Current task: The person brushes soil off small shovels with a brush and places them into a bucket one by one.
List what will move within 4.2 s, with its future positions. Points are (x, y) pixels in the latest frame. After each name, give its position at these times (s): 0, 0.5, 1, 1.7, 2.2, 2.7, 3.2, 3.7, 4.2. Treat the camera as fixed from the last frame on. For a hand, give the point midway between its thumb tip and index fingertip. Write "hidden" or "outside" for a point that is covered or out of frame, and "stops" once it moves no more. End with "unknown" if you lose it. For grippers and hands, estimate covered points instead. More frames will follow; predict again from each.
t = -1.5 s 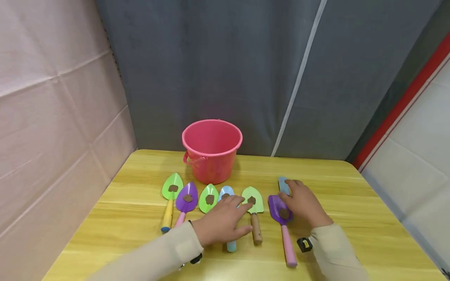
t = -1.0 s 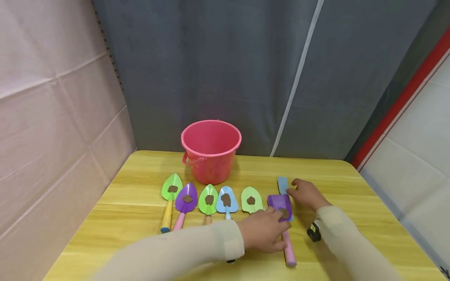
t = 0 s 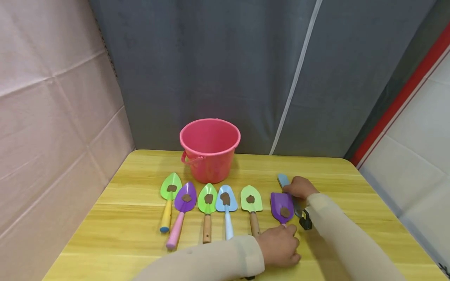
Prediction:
purple square shovel with pink handle: (283, 212) (284, 212) (282, 211) (286, 211) (291, 202) (262, 184) (253, 185) (257, 178) (255, 174)
light blue brush: (285, 184) (296, 186) (302, 188) (307, 186) (307, 180) (303, 173) (271, 175) (256, 187) (251, 185)
left hand: (297, 257) (295, 256) (293, 244) (283, 241) (277, 223) (246, 202) (237, 201) (239, 197) (237, 195)
right hand: (290, 192) (301, 193) (307, 197) (313, 197) (313, 189) (308, 181) (278, 187) (264, 198) (258, 195)

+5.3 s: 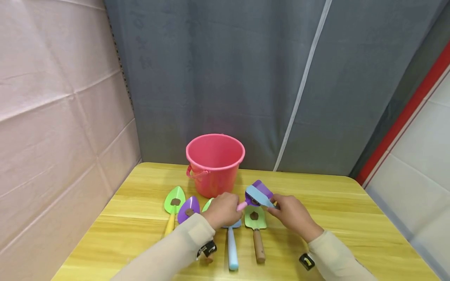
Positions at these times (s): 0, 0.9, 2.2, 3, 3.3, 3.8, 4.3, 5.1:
purple square shovel with pink handle: (253, 200) (253, 200) (256, 205) (254, 204) (262, 196) (256, 208) stops
light blue brush: (262, 198) (265, 195) (263, 202) (263, 200) (260, 204) (263, 205) (264, 205) (280, 198)
right hand: (270, 210) (272, 207) (271, 214) (270, 214) (267, 217) (270, 218) (273, 218) (286, 210)

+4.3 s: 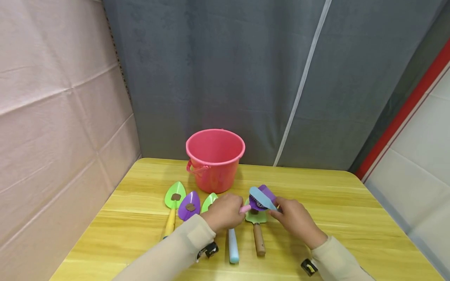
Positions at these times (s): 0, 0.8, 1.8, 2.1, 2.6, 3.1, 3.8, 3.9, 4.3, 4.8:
purple square shovel with pink handle: (256, 204) (257, 203) (255, 204) (255, 202) (253, 202) (253, 204) (253, 205) (261, 193) (253, 204) (253, 199)
light blue brush: (264, 201) (280, 193) (281, 199) (284, 196) (267, 197) (265, 201) (260, 202) (259, 203) (271, 198) (287, 194)
left hand: (242, 216) (240, 216) (237, 217) (237, 215) (237, 215) (237, 216) (237, 215) (237, 215) (235, 216) (234, 211)
right hand: (273, 214) (286, 205) (288, 212) (290, 208) (273, 211) (272, 215) (269, 214) (267, 216) (279, 211) (292, 207)

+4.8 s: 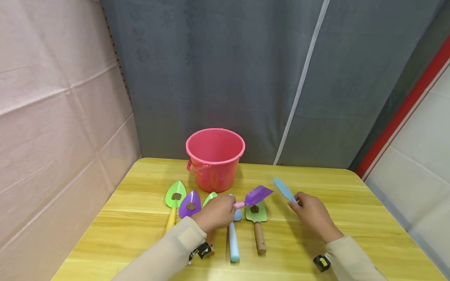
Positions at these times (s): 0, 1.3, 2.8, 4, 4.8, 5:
light blue brush: (287, 193) (272, 193) (273, 200) (268, 198) (278, 190) (263, 198)
left hand: (235, 210) (240, 216) stops
right hand: (292, 205) (278, 207) (281, 214) (275, 213) (283, 205) (271, 211)

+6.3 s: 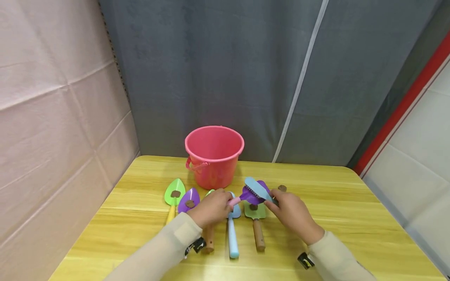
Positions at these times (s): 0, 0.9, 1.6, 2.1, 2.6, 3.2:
light blue brush: (261, 191) (257, 198) (279, 193) (266, 193) (257, 198) (278, 192)
right hand: (268, 205) (267, 211) (285, 206) (273, 207) (266, 212) (284, 205)

